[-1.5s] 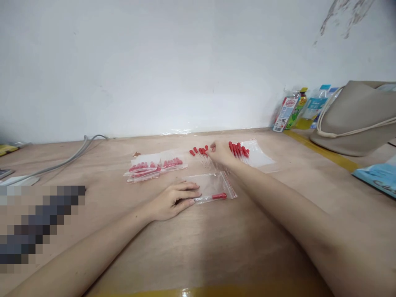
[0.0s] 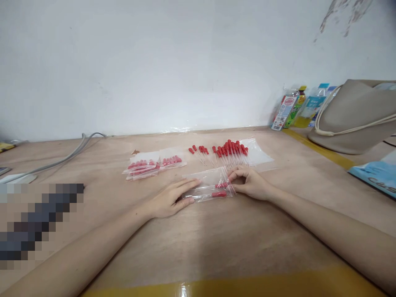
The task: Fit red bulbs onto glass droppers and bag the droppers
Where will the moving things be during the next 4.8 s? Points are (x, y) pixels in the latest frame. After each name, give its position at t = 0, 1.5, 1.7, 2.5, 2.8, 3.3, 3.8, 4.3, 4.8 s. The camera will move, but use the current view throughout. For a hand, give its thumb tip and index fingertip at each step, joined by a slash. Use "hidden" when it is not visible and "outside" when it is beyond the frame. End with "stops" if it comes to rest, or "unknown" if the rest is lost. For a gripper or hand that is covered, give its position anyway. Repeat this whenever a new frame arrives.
glass dropper with red bulb: (217, 155) (220, 151) (220, 156) (217, 184) (216, 185) (211, 187) stops
glass dropper with red bulb: (207, 154) (207, 154) (207, 154) (207, 154) (207, 154) (207, 154) (208, 154) (211, 156) (245, 162)
right hand: (228, 188)/(229, 186) (216, 151)/(216, 148) unknown

